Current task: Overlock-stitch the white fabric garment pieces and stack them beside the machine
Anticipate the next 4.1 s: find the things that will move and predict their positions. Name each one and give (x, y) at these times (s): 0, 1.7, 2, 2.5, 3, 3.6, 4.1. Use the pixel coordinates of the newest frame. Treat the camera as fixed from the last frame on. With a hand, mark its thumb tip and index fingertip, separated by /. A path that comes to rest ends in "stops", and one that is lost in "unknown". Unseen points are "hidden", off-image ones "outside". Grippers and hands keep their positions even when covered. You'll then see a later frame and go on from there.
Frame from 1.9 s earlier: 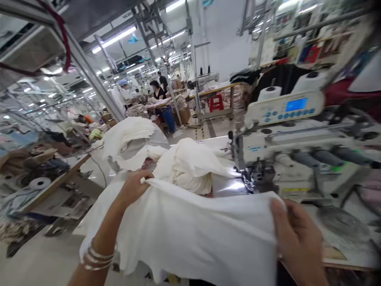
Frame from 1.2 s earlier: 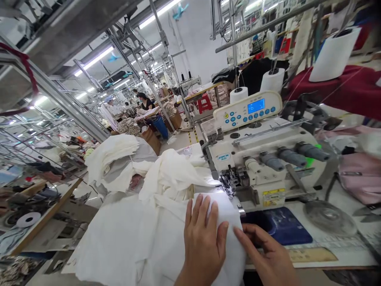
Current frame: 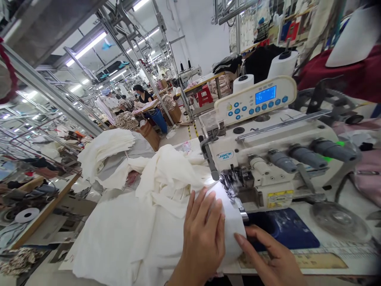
white fabric piece: (176, 234) (175, 213) (178, 214) (176, 175) (175, 171) stops
white fabric piece: hidden (118, 265) (118, 265) (118, 265) (104, 269) (83, 283) (86, 278)
left hand: (218, 218)/(226, 203) (216, 183)/(213, 171) (165, 211)/(160, 200) (134, 163)/(131, 151) (185, 237)/(189, 240) (174, 243)/(176, 248) (171, 247)/(174, 252)
right hand: (238, 237)/(237, 241) (224, 244)/(224, 245) (201, 238)/(203, 229) (205, 235)/(207, 235) (192, 240)/(195, 242) (184, 241)/(188, 235) (183, 247)/(189, 241)

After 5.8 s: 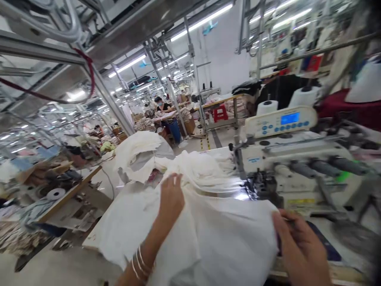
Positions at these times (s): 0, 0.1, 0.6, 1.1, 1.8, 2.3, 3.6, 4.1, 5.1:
white fabric piece: (208, 234) (211, 238) (206, 226) (211, 221) (223, 216) (221, 203) (206, 200) (200, 205) (203, 172)
white fabric piece: hidden hidden hidden hidden hidden hidden (180, 217) (180, 217) (150, 241)
left hand: (183, 194)/(190, 185) (211, 206)/(220, 193) (243, 214)/(247, 203) (238, 210)/(240, 195) (218, 206)/(219, 212) (217, 184)/(217, 190) (213, 193)/(211, 185) (184, 207)/(183, 203) (199, 233)/(203, 224)

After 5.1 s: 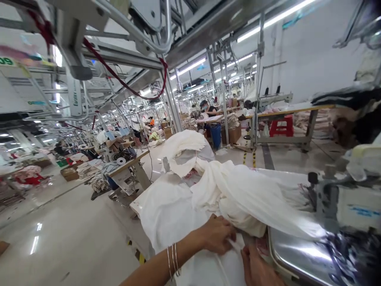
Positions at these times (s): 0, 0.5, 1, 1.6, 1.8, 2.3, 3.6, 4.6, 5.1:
white fabric piece: (185, 230) (173, 221) (254, 262) (245, 249) (248, 250) (249, 246) (259, 247) (241, 227) (236, 225)
left hand: (229, 251)/(235, 244) (229, 234)/(225, 232) (218, 201)/(215, 203) (306, 270)/(315, 250) (317, 279)/(326, 254) (318, 272)/(325, 251) (266, 233)/(270, 240) (321, 256)/(323, 247) (239, 228)/(235, 211)

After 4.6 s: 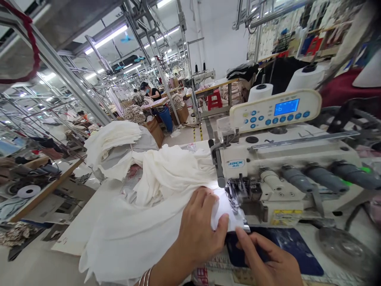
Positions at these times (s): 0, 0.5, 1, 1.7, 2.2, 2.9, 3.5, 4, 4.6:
white fabric piece: (170, 218) (175, 211) (182, 171) (179, 177) stops
white fabric piece: hidden (121, 266) (121, 266) outside (152, 260) (169, 248) (173, 246) (172, 239) (180, 226)
left hand: (221, 215)/(222, 206) (174, 216)/(170, 201) (126, 168)/(130, 163) (160, 251)/(145, 250) (211, 233)/(223, 217) (225, 226)/(220, 205) (193, 233)/(184, 223) (175, 234)/(179, 236) (177, 212)/(180, 217)
right hand: (237, 234)/(243, 257) (209, 252)/(205, 253) (188, 234)/(193, 221) (226, 278)/outside (246, 221)/(253, 213) (234, 253)/(230, 248) (233, 260)/(236, 272) unknown

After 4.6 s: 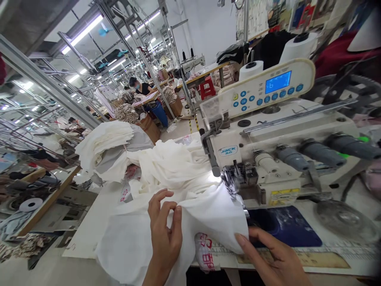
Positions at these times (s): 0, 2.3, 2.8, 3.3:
white fabric piece: (176, 222) (158, 239) (175, 255) (166, 253)
small dark thread snips: hidden hidden (287, 264) (237, 245)
left hand: (175, 207)/(178, 212) (200, 263)/(210, 263) outside (224, 250)/(218, 232)

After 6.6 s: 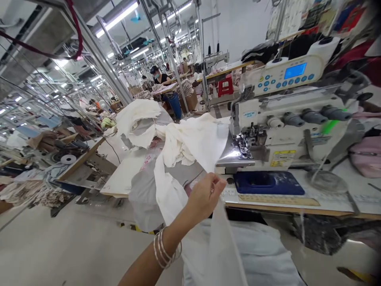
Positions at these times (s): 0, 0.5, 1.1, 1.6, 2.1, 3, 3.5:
white fabric piece: (208, 139) (208, 139) (208, 139) (208, 139) (208, 139) (191, 193) (188, 200)
white fabric piece: (199, 222) (186, 213) (186, 216) (242, 252) (242, 263) (243, 244) (243, 244)
small dark thread snips: (278, 231) (253, 224) (216, 199) (261, 220) (307, 242) (279, 247) (255, 252)
left hand: (223, 182)/(222, 187) (202, 204)/(198, 205) (215, 216)/(222, 224) (200, 249)/(202, 247) (186, 225)/(190, 229) (194, 182)/(196, 183) (210, 201)/(203, 216)

